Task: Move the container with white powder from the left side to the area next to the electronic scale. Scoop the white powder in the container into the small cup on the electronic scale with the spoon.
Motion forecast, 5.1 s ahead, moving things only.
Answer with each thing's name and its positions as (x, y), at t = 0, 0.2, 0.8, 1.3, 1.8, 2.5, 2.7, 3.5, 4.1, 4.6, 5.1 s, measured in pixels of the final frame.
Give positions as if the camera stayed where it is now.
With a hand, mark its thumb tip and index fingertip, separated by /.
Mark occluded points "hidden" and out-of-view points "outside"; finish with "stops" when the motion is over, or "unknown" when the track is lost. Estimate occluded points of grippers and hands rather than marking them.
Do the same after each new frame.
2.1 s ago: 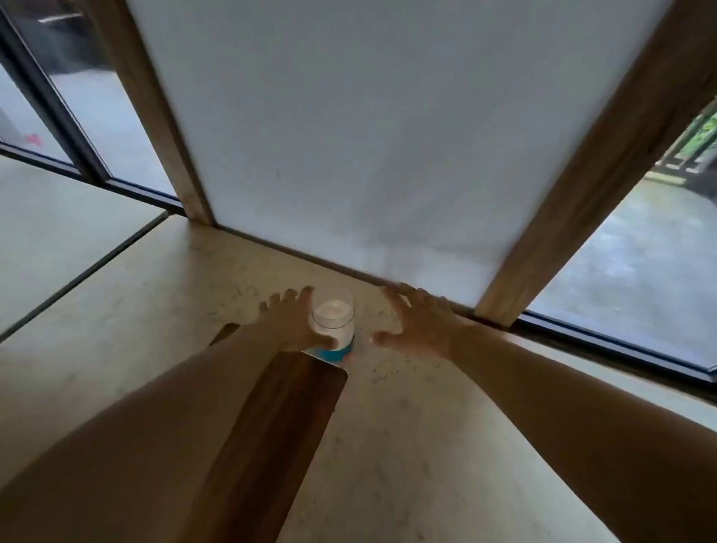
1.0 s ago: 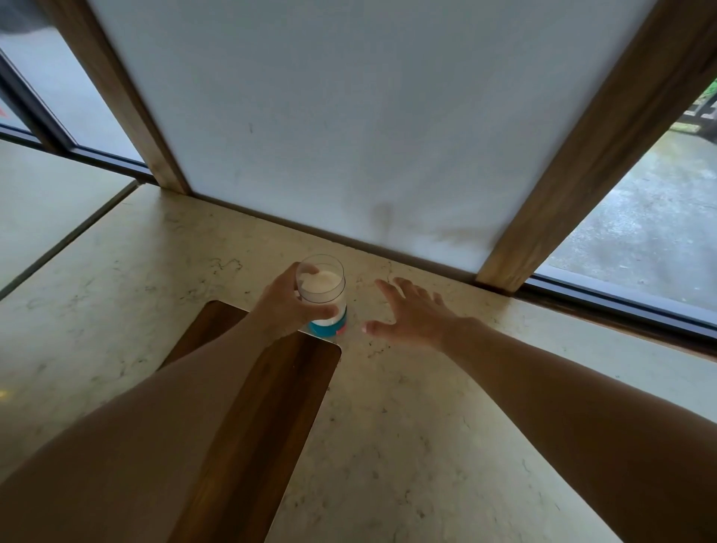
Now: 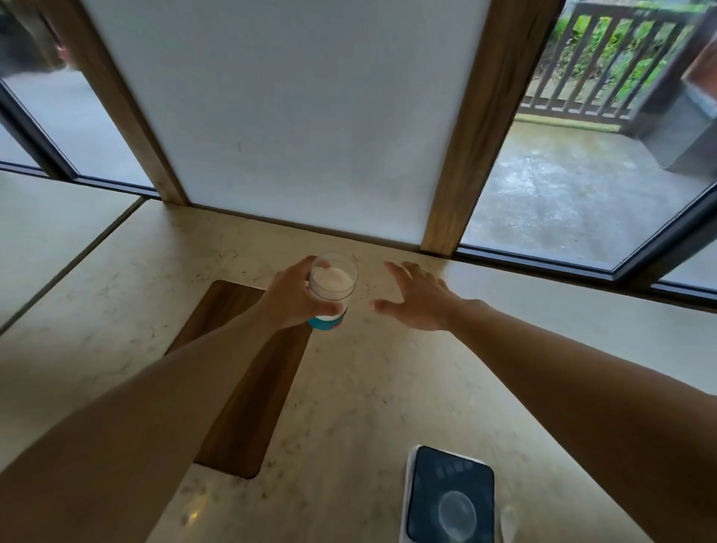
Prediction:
clear container of white powder with blue base: (330, 292) (344, 317) (377, 416) (386, 475) (385, 488) (392, 488) (396, 485) (407, 486) (412, 499) (411, 499) (408, 490)
small white spoon: (507, 535) (507, 535) (507, 535) (507, 535) (499, 541) (517, 486) (492, 456) (433, 463) (430, 466) (427, 475) (430, 461)
left hand: (344, 308)/(331, 267) (359, 334)/(347, 286) (393, 441)/(381, 375) (403, 502)/(391, 427) (400, 518)/(387, 440) (406, 522)/(397, 442) (406, 520)/(400, 440) (415, 528)/(412, 445) (420, 538)/(417, 450) (417, 540)/(414, 454) (421, 531)/(411, 448)
right hand: (369, 304)/(387, 261) (387, 330)/(407, 281) (442, 450)/(465, 387) outside outside (531, 539)/outside (527, 521)/(525, 534) (479, 514)/(479, 521) (466, 502)/(460, 512) (465, 506)/(467, 531) (478, 497)/(474, 523)

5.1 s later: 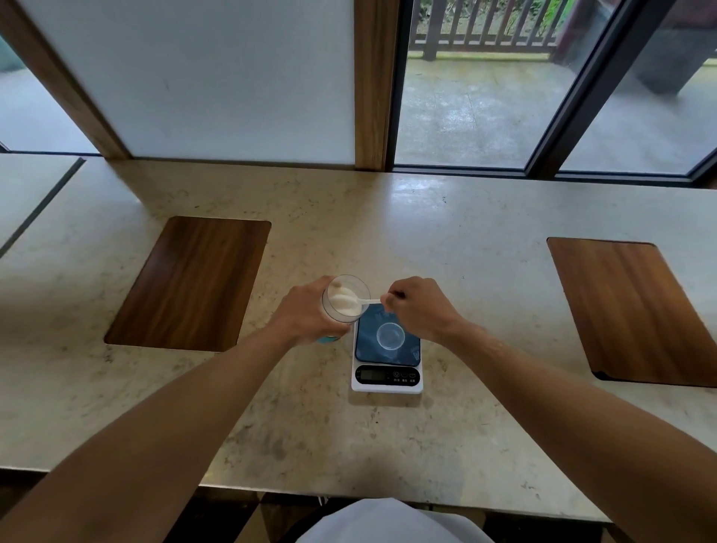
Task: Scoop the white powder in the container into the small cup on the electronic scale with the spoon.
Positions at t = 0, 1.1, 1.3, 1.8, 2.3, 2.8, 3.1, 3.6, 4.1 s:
clear container of white powder with blue base: (342, 306) (321, 314) (323, 316) (326, 317) (323, 320) (328, 319) (332, 317) (339, 320) (343, 324)
small white spoon: (365, 301) (413, 319) (413, 329) (412, 334) (410, 334) (412, 333) (413, 327) (376, 302) (363, 320)
left hand: (354, 328)/(343, 282) (336, 333)/(320, 289) (338, 336)/(323, 290) (339, 338)/(327, 292) (337, 339)/(324, 293) (341, 338)/(329, 292) (345, 337)/(332, 291) (353, 340)/(343, 294) (352, 348)/(347, 298)
right hand: (389, 294)/(389, 313) (433, 313)/(431, 331) (432, 323)/(430, 341) (430, 327)/(429, 345) (426, 326)/(427, 343) (427, 328)/(432, 343) (429, 326)/(435, 336) (395, 306)/(401, 309) (377, 315)/(382, 323)

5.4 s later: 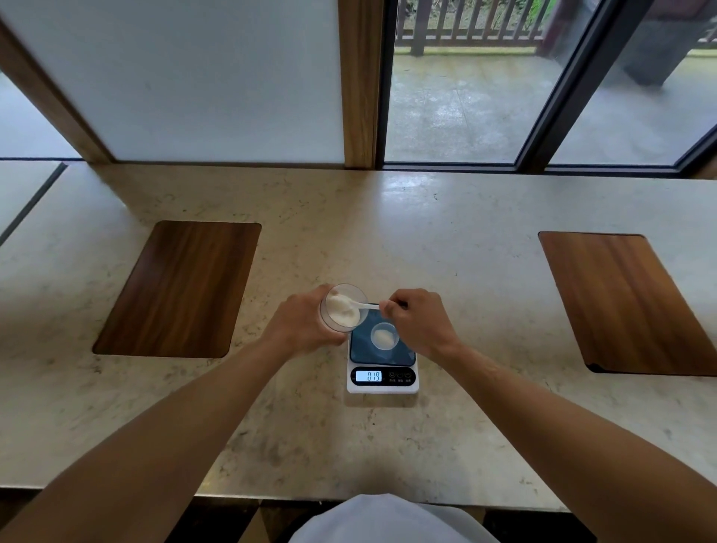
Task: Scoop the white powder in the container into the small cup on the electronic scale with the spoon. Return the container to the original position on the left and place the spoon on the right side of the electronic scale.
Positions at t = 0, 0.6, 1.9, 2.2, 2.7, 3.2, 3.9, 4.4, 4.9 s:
clear container of white powder with blue base: (341, 312) (328, 311) (323, 321) (325, 318) (328, 313) (316, 291) (278, 227) (257, 192) (241, 181)
small white spoon: (369, 306) (392, 300) (406, 332) (407, 329) (407, 307) (375, 286) (324, 234) (299, 209) (293, 210)
left hand: (352, 336)/(341, 287) (345, 329)/(327, 283) (339, 338)/(320, 293) (342, 336)/(323, 291) (345, 330)/(324, 286) (336, 305)/(312, 265) (297, 237)/(275, 216) (273, 196)/(250, 179) (255, 180)/(231, 169)
right hand: (384, 300)/(383, 313) (416, 297)/(412, 310) (419, 327)/(422, 338) (422, 329)/(427, 337) (426, 311)/(424, 316) (390, 291)/(386, 301) (335, 243)/(332, 245) (306, 213)/(302, 218) (300, 216)/(297, 222)

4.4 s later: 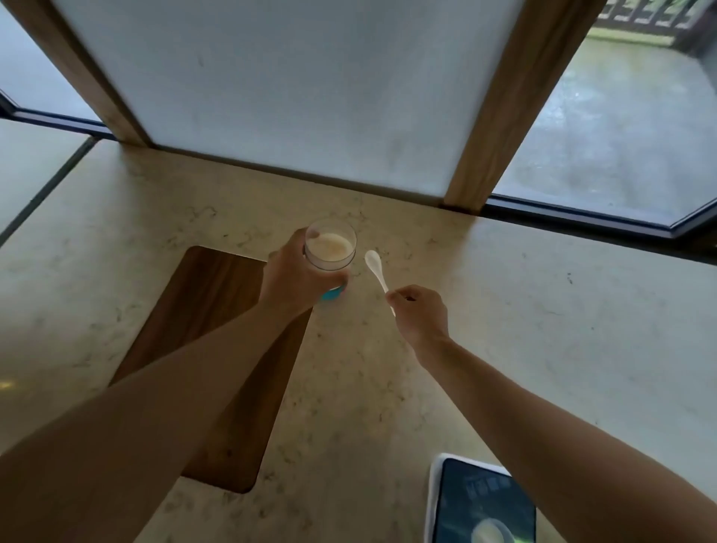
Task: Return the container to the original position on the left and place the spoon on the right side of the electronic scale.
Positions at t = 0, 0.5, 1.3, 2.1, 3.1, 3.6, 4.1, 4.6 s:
clear container of white powder with blue base: (330, 257) (308, 226) (303, 227) (305, 234) stops
small white spoon: (383, 283) (370, 275) (364, 287) (478, 404) outside outside stops
left hand: (353, 268)/(322, 230) (327, 227)/(296, 202) (324, 252)/(286, 217) (387, 444)/(341, 353) outside/(396, 502) outside/(395, 505) outside/(391, 508) outside/(394, 510)
right hand: (393, 293)/(384, 297) (380, 287)/(373, 292) (375, 303)/(366, 310) (482, 428)/(474, 430) outside outside outside outside

